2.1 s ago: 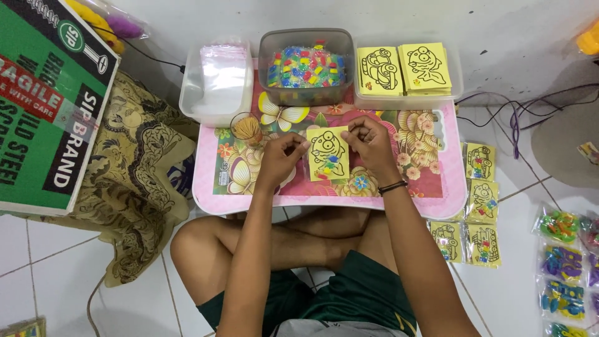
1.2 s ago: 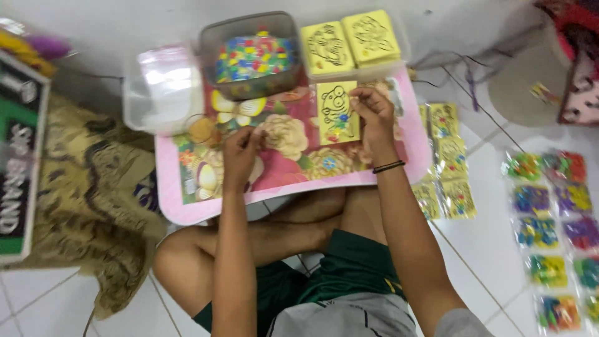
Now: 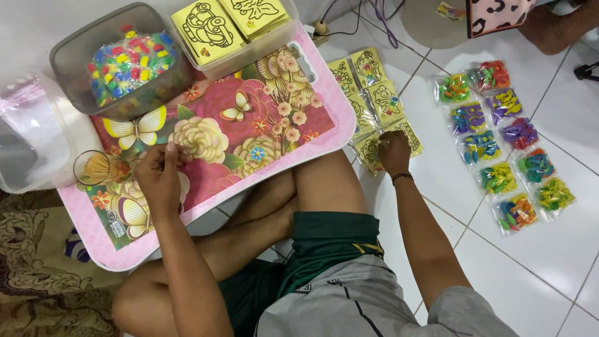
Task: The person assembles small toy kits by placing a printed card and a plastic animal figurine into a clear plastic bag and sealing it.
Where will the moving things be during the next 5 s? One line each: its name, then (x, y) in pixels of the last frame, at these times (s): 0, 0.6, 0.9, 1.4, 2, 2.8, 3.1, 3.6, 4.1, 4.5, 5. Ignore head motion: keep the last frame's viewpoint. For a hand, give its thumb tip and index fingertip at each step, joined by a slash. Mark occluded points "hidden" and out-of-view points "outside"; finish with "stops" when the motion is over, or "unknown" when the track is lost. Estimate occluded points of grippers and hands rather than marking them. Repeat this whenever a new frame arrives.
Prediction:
bagged yellow fish card kit: (373, 154) (359, 173) stops
clear plastic bag: hidden hidden hidden hidden (7, 136) (180, 155) (175, 181) (184, 158) (179, 159) stops
left hand: (172, 144)/(185, 151) (168, 155)/(179, 159) (164, 161)/(175, 164) (160, 164)/(169, 161) (158, 161)/(168, 171) (159, 158)/(160, 149) (171, 168)/(179, 175) (172, 169)/(178, 179) (173, 167)/(177, 176) (170, 164)/(178, 168) (171, 167)/(180, 176)
right hand: (380, 146)/(380, 140) (349, 95)/(343, 81) (190, 99)/(172, 86) (28, 160)/(16, 148) (34, 159)/(28, 155) (206, 137)/(204, 95) (199, 137)/(190, 107) (188, 140)/(186, 133) (183, 141)/(185, 138) (177, 133)/(176, 130) (182, 127)/(181, 120)

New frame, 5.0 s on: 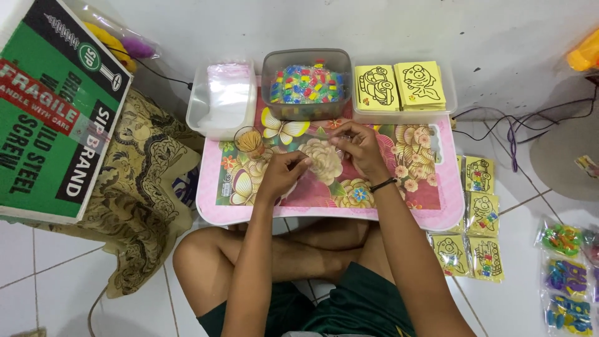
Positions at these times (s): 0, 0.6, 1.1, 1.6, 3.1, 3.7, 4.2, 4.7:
clear plastic bag: (314, 161) (311, 164) (310, 177) (309, 177) (306, 189) (290, 166) (321, 153) (318, 147)
yellow fish card: (419, 83) (419, 83) (419, 83) (420, 84) (330, 157) (333, 148) (325, 144) (313, 144)
left hand: (309, 162)/(310, 171) (312, 162)/(309, 171) (314, 162)/(312, 172) (313, 160)/(312, 170) (312, 167)/(307, 175) (258, 144)/(296, 142) (302, 153)/(303, 161) (310, 157)/(302, 165)
right hand: (332, 139)/(334, 134) (326, 150)/(326, 152) (414, 103)/(408, 79) (432, 92)/(419, 89) (336, 155)/(334, 134) (348, 156)/(347, 150) (339, 144)/(349, 118) (341, 139)/(343, 127)

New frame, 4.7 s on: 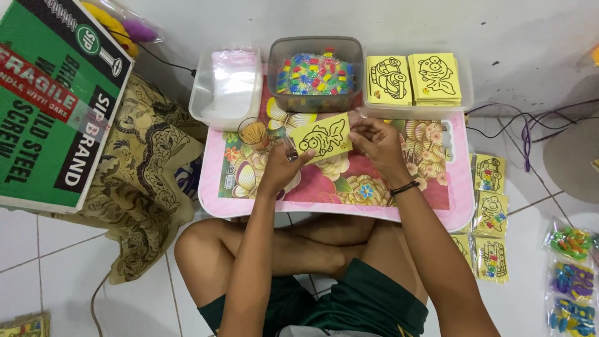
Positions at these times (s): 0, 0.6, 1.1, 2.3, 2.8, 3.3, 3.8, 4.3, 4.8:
clear plastic bag: (326, 142) (325, 141) (319, 143) (317, 143) (314, 144) (320, 150) (319, 150) (322, 153) (320, 155)
yellow fish card: (321, 139) (313, 143) (311, 145) (312, 145) (307, 145) (312, 151) stops
small multicolored packet: hidden hidden hidden (312, 66) (382, 130) (349, 143) (345, 143) (317, 149) (313, 147)
left hand: (317, 152)/(309, 160) (310, 153)/(304, 148) (310, 153)/(305, 148) (309, 155)/(306, 143) (307, 149)/(301, 144) (311, 156)/(303, 153) (310, 156)/(303, 154) (309, 160)/(307, 156) (306, 152)/(308, 157)
right hand: (350, 134)/(353, 122) (355, 134)/(353, 144) (360, 101)/(358, 95) (308, 75)/(307, 72) (385, 133)/(390, 124) (351, 146)/(353, 132) (350, 146)/(357, 130) (325, 153)/(327, 125) (327, 152)/(326, 143)

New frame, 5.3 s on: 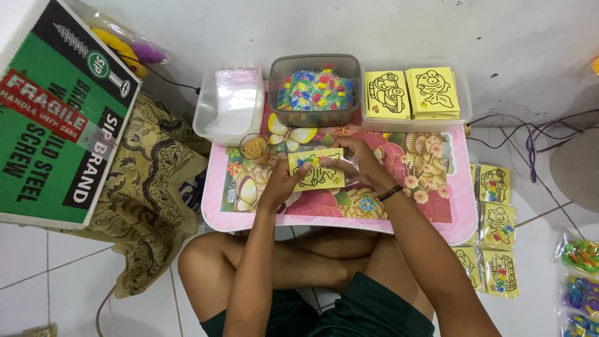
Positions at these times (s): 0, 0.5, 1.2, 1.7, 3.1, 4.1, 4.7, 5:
clear plastic bag: (324, 168) (324, 169) (315, 159) (314, 159) (320, 161) stops
small multicolored packet: (307, 163) (307, 165) (298, 154) (297, 155) (300, 157) (305, 157) (298, 161) (300, 160)
small multicolored packet: hidden hidden hidden (316, 89) (327, 168) (318, 169) (313, 174) (311, 173)
left hand: (308, 163)/(309, 174) (305, 162)/(305, 177) (298, 151)/(302, 166) (296, 152)/(302, 167) (296, 155)/(305, 167) (300, 152)/(308, 165) (313, 167)/(309, 168) (312, 164)/(310, 167)
right hand: (323, 165)/(329, 160) (316, 167)/(325, 162) (376, 114)/(370, 123) (321, 103)/(315, 88) (339, 164)/(343, 155) (329, 164)/(328, 157) (330, 166)/(329, 159) (322, 172)/(324, 161)

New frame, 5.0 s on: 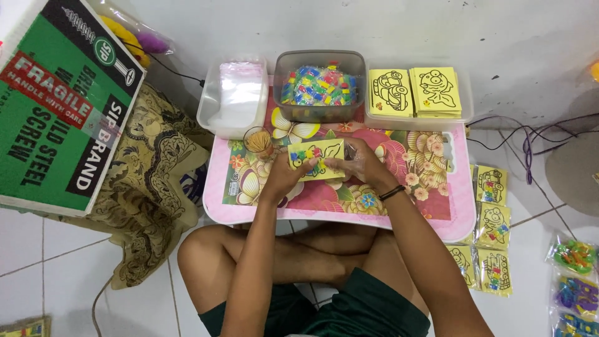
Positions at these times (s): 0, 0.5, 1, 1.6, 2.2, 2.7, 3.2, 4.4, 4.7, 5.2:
clear plastic bag: (323, 159) (319, 153) (320, 153) (338, 148) (340, 148) (325, 152) (323, 149) stops
yellow fish card: (316, 159) (313, 154) (315, 155) (335, 148) (336, 148) (319, 153) (316, 151) (314, 150) stops
small multicolored packet: (314, 169) (353, 136) (358, 40) hidden hidden hidden hidden hidden hidden hidden
wooden toothpick: hidden hidden hidden hidden hidden (321, 116) (366, 144) (342, 145) hidden hidden
left hand: (316, 160)/(313, 164) (311, 154)/(311, 155) (310, 156)/(310, 155) (305, 161)/(307, 159) (306, 165)/(310, 160) (316, 155)/(315, 160) (312, 152)/(311, 145) stops
right hand: (326, 168)/(328, 158) (367, 137)/(366, 133) (360, 66)/(366, 41) (261, 153)/(264, 141) (264, 149)/(264, 146) (332, 112)/(330, 110) (383, 142)/(381, 138) (342, 146)/(335, 145) (385, 142)/(328, 148) (339, 160)/(327, 149)

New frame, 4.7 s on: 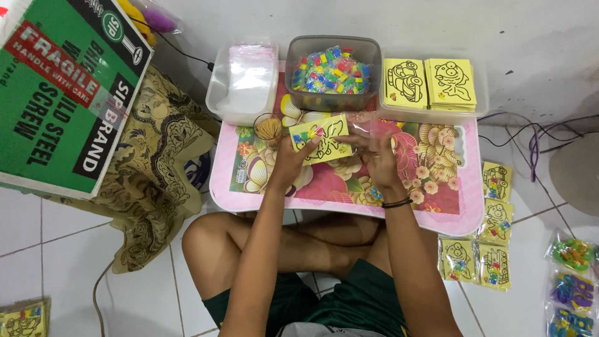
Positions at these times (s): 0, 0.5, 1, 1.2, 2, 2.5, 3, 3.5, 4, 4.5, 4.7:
clear plastic bag: (329, 139) (328, 139) (331, 137) (331, 134) (336, 157) (345, 161) (340, 158) (347, 149) (508, 197) (499, 255) (493, 259)
yellow fish card: (321, 139) (319, 140) (322, 139) (322, 136) (336, 159) (345, 162) (340, 159) (347, 149) (508, 197) (499, 255) (493, 259)
small multicolored packet: (308, 136) (306, 136) (308, 136) (309, 134) (337, 171) (350, 173) (343, 172) (352, 161) (510, 212) (496, 268) hidden
left hand: (319, 142)/(318, 139) (318, 143)/(316, 137) (320, 142)/(320, 141) (317, 141)/(319, 140) (323, 148)/(322, 126) (322, 141)/(325, 141) (319, 145)/(316, 129) stops
right hand: (397, 134)/(337, 139) (349, 151)/(336, 139) (366, 132)/(366, 127) (349, 142)/(373, 117) (350, 141)/(355, 125) (354, 140)/(356, 143) (360, 136)/(364, 125) (362, 139)/(361, 133) (537, 196)/(542, 188) (513, 261)/(519, 249) (510, 264)/(508, 251)

